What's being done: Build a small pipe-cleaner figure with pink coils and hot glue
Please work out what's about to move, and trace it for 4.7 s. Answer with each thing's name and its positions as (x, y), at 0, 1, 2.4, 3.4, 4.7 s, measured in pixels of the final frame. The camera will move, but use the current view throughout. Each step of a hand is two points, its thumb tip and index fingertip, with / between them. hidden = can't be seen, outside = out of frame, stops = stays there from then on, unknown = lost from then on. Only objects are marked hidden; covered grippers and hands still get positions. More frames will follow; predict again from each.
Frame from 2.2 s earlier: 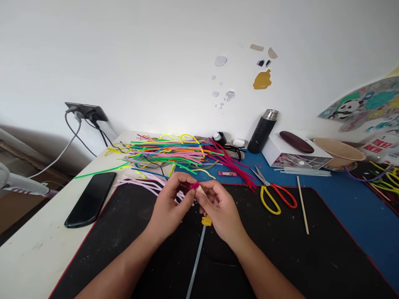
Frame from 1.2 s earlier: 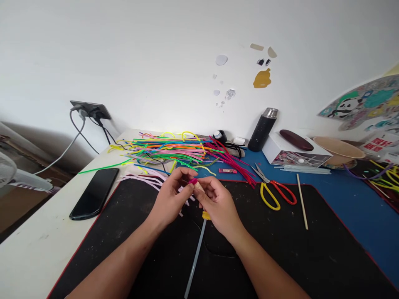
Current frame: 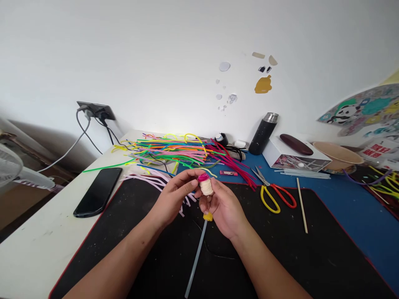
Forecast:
left hand: (200, 180)/(204, 174) (202, 181)/(200, 175) (209, 189)/(201, 175) (204, 186)/(202, 175) (204, 181)/(206, 175)
right hand: (212, 176)/(201, 187) (206, 179)/(199, 188) (208, 178)/(201, 186) (204, 180)/(201, 181) (205, 180)/(204, 184)

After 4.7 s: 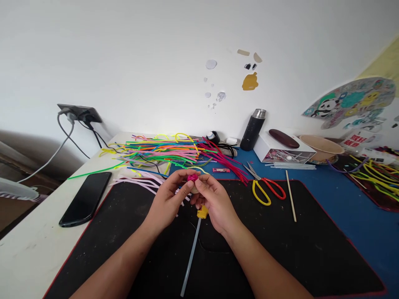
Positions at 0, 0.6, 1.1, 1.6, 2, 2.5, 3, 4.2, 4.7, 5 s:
cream pipe-cleaner figure with pink coil top: (194, 183) (192, 185) (192, 186) (193, 185) (193, 182) (195, 180) (194, 182) (181, 173) (186, 175) (189, 177)
left hand: (194, 180)/(197, 174) (193, 180)/(197, 175) (193, 180)/(198, 176) (196, 182)/(199, 174) (196, 186)/(197, 177) (195, 185)/(189, 177) (197, 188)/(194, 183) (186, 172)/(178, 170) (190, 175)/(182, 172) (194, 179)/(186, 175)
right hand: (195, 179)/(195, 183) (193, 180)/(192, 184) (193, 180)/(193, 185) (196, 179)/(195, 185) (196, 179)/(196, 182) (195, 179)/(197, 181) (196, 178)/(197, 182) (205, 172)/(203, 181) (206, 173)/(212, 190) (201, 174)/(204, 189)

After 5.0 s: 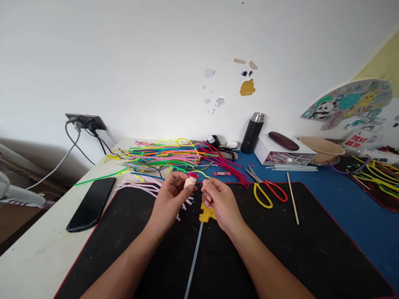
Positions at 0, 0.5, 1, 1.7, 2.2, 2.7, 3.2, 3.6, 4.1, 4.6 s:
cream pipe-cleaner figure with pink coil top: (190, 181) (193, 184) (194, 188) (202, 187) (200, 187) (194, 180) (194, 181) stops
left hand: (195, 183)/(187, 179) (196, 191)/(189, 181) (197, 192)/(195, 185) (202, 190)/(200, 184) (203, 190)/(199, 185) (196, 183)/(194, 167) (198, 185)/(196, 174) stops
right hand: (202, 178)/(205, 192) (206, 176)/(202, 179) (197, 181)/(201, 187) (205, 177)/(203, 182) (203, 178)/(202, 183) (199, 181)/(196, 181) (196, 182)/(196, 183) stops

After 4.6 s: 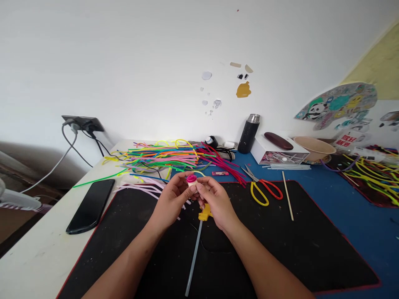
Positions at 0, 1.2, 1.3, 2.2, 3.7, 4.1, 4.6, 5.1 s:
cream pipe-cleaner figure with pink coil top: (192, 183) (194, 184) (194, 184) (194, 186) (194, 193) stops
left hand: (198, 184)/(195, 175) (198, 186)/(191, 176) (198, 187)/(192, 178) (200, 189)/(195, 183) (195, 183)/(195, 185) (197, 184)/(195, 185) (197, 184)/(193, 186) (196, 184)/(196, 183)

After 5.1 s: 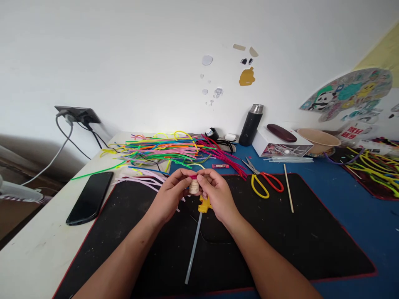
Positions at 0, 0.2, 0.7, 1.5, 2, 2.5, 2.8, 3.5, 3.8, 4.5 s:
cream pipe-cleaner figure with pink coil top: (194, 185) (193, 185) (193, 183) (195, 182) (193, 180) (191, 177) (188, 175) (186, 175) (187, 175) (186, 179)
magenta pipe cleaner: hidden hidden hidden hidden hidden hidden hidden (225, 150) (231, 155) (233, 174)
left hand: (195, 176)/(196, 176) (195, 176)/(196, 176) (200, 182)/(192, 174) (196, 179)/(195, 173) (195, 177)/(194, 171) (192, 173)/(192, 169) (186, 171)/(189, 167) (184, 171)/(188, 166) (185, 168)/(188, 167) (188, 171)/(190, 168)
right hand: (196, 174)/(197, 177) (196, 175)/(196, 176) (200, 172)/(198, 176) (199, 172)/(198, 175) (205, 168)/(203, 171) (228, 146)/(228, 155) (227, 150)/(226, 149) (234, 153)/(233, 156) (243, 160)/(241, 161) (238, 178)/(237, 184)

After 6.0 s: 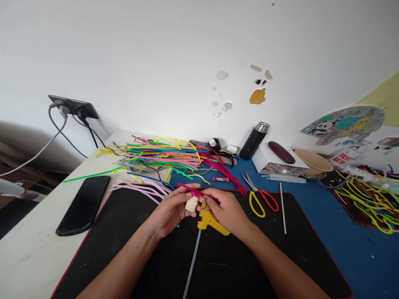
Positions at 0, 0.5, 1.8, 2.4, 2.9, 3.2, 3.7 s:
magenta pipe cleaner: (204, 196) (210, 199) (212, 202) (219, 206) stops
right hand: (205, 196)/(198, 197) (212, 199)/(207, 202) (213, 202)/(210, 208) (206, 201)/(202, 200) (205, 199)/(201, 200) stops

